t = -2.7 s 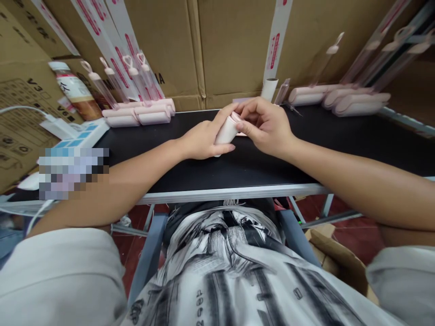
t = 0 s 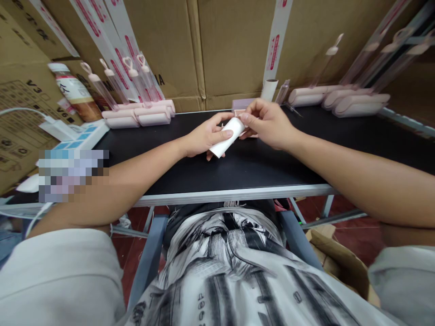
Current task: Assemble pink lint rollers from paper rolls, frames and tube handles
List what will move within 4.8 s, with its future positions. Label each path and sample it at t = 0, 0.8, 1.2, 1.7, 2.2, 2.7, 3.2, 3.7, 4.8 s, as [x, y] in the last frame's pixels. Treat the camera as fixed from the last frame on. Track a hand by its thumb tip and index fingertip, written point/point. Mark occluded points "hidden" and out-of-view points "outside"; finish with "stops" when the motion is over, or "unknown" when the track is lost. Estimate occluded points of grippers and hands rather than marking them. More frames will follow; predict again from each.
white paper roll: [226, 138] [206, 111] [197, 98] [201, 99] [201, 106] [192, 99] [208, 111] [214, 112] [228, 117]
round pink end cap: hidden hidden hidden hidden hidden hidden [210, 101] [215, 99] [226, 95]
round pink end cap: hidden [340, 44] [337, 46] [334, 42] [316, 55] [260, 116] [261, 112] [257, 113] hidden
right hand: [240, 116]/[248, 116] [358, 22]/[363, 31] [350, 22]/[346, 35] [311, 48]/[335, 31] [299, 54]/[312, 52] [249, 121]/[260, 121] [250, 116]/[259, 116] [246, 114]/[254, 111] [237, 141]/[226, 119]

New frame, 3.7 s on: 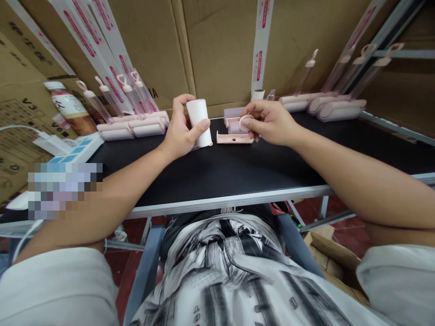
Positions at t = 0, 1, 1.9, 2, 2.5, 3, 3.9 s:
white paper roll: [205, 123] [218, 127] [205, 111] [204, 112] [210, 120] [221, 141] [218, 150]
round pink end cap: [205, 111] [215, 108] [205, 90] hidden hidden hidden hidden
pink roller frame: [235, 139] hidden [233, 140] [233, 138] [224, 154] [227, 161] [226, 167]
right hand: [235, 124]/[242, 120] [228, 149]/[217, 129] [250, 145]/[251, 142] [251, 140]/[250, 138] [241, 146]/[236, 147] [235, 152]/[237, 149] [231, 145]/[237, 152]

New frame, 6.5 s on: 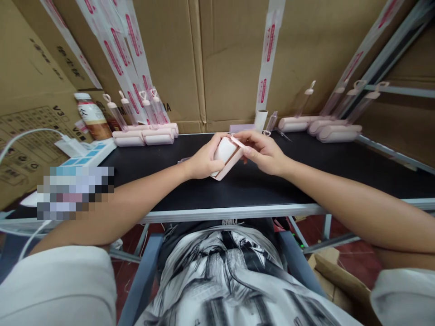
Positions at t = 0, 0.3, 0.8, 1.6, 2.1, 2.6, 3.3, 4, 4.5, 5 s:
white paper roll: [224, 154] [222, 155] [224, 156] [210, 143] [203, 135] [205, 147] [189, 134] [196, 144] [199, 144] [201, 146]
pink roller frame: [232, 161] [229, 165] [226, 170] [216, 150] [214, 137] [215, 148] [199, 137] [205, 146] [207, 147] [209, 150]
clear tube handle with heart loop: hidden hidden hidden hidden hidden [221, 164] [222, 150] [223, 153] [224, 155] [225, 157]
left hand: [219, 166]/[230, 142] [219, 168]/[229, 152] [229, 168]/[232, 155] [220, 145]/[214, 131] [212, 129]/[206, 123] [215, 139]/[214, 132] [198, 129]/[197, 120] [214, 140]/[205, 131] [215, 142]/[206, 133] [216, 144]/[208, 135]
right hand: [242, 151]/[232, 140] [236, 170]/[224, 143] [236, 172]/[226, 149] [246, 143]/[244, 137] [232, 162]/[227, 157] [229, 170]/[223, 163] [237, 155]/[228, 152] [234, 160]/[222, 148] [233, 161]/[221, 149] [233, 163]/[221, 151]

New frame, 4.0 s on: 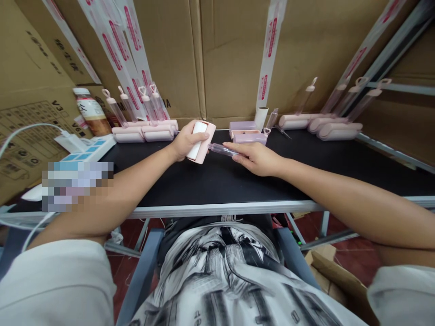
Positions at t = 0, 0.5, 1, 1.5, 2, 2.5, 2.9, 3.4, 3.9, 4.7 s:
white paper roll: [196, 140] [199, 140] [201, 143] [220, 91] [209, 100] [228, 126] [232, 139] [235, 140] [232, 145] [227, 151]
pink roller frame: [205, 143] [208, 144] [209, 146] [225, 107] [202, 109] [216, 134] [222, 145] [226, 147] [224, 150] [221, 149]
clear tube handle with heart loop: [223, 150] [224, 151] [225, 154] [234, 130] [198, 141] [197, 154] [199, 162] [203, 165] [202, 166] [204, 128]
translucent pink roller cover: [249, 139] [249, 139] [249, 139] [248, 140] [246, 141] [250, 142] [244, 129] [238, 137] [235, 143] [231, 152]
left hand: [214, 137]/[205, 128] [215, 139]/[206, 129] [216, 140]/[208, 131] [218, 130]/[223, 125] [216, 126]/[207, 125] [222, 142]/[215, 141] [224, 151]/[219, 152] [229, 152]/[220, 154] [226, 162]/[224, 152] [225, 141]/[217, 130]
right hand: [234, 157]/[222, 144] [233, 158]/[221, 146] [232, 160]/[221, 148] [237, 144]/[230, 131] [244, 137]/[241, 130] [246, 145]/[244, 131] [246, 133]/[245, 116] [240, 142]/[232, 124] [237, 150]/[224, 127] [229, 153]/[229, 141]

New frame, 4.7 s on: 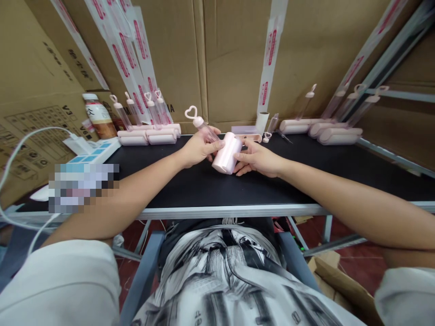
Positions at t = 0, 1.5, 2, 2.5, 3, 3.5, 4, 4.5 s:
pink roller frame: [223, 152] [129, 141] stops
clear tube handle with heart loop: [207, 132] hidden hidden [116, 119] stops
translucent pink roller cover: [233, 156] [129, 148] stops
clear pink tube handle: [273, 124] [273, 124] [273, 124] [273, 124] [277, 127] [239, 140] [222, 146] [217, 147]
pink heart loop cap: [266, 138] [266, 138] [266, 138] [266, 138] [266, 138] [266, 138] [266, 138] [261, 129]
left hand: [227, 145]/[219, 134] [116, 108]/[100, 104] [142, 110]/[132, 89] [180, 119]/[180, 116] [181, 123]/[184, 121] [218, 149]/[221, 132] [214, 151]/[216, 147] [216, 151]/[218, 147]
right hand: [231, 157]/[231, 145] [240, 152]/[237, 148] [267, 133]/[263, 131] [272, 136]/[269, 116] [273, 138]/[268, 128] [251, 157]/[242, 141] [268, 135]/[265, 129] [256, 126]/[266, 129]

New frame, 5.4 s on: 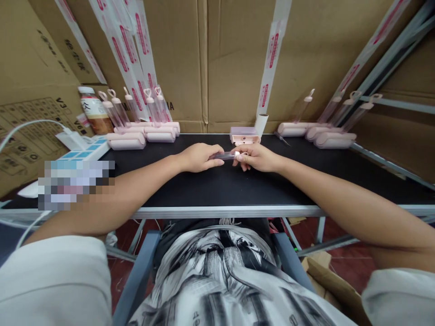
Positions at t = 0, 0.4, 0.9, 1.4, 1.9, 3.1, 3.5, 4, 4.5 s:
clear pink tube handle: [223, 157] [223, 160] [224, 166] [224, 169] [219, 165] stops
pink heart loop cap: [238, 156] [238, 161] [237, 167] [237, 169] [236, 165] stops
white paper roll: [260, 126] [260, 126] [260, 126] [260, 126] [260, 126] [219, 144] [213, 142] [214, 144] [214, 145]
round pink end cap: [249, 144] [249, 144] [249, 144] [249, 144] [249, 144] [234, 136] hidden hidden hidden
round pink end cap: [240, 144] [240, 144] [240, 144] [240, 144] [240, 144] hidden [239, 144] [234, 148] [228, 153]
left hand: [223, 164]/[221, 157] [223, 167]/[222, 161] [223, 172]/[222, 166] [223, 174]/[222, 168] [219, 169]/[216, 166] [225, 157]/[222, 127] [221, 152]/[216, 137] [222, 155]/[217, 140] [221, 156]/[216, 143]
right hand: [233, 157]/[229, 159] [232, 164]/[245, 167] [231, 171]/[242, 172] [231, 174]/[240, 175] [244, 145]/[247, 150] [228, 134]/[237, 139] [242, 143]/[239, 143] [235, 157]/[231, 157] [229, 156]/[227, 155]

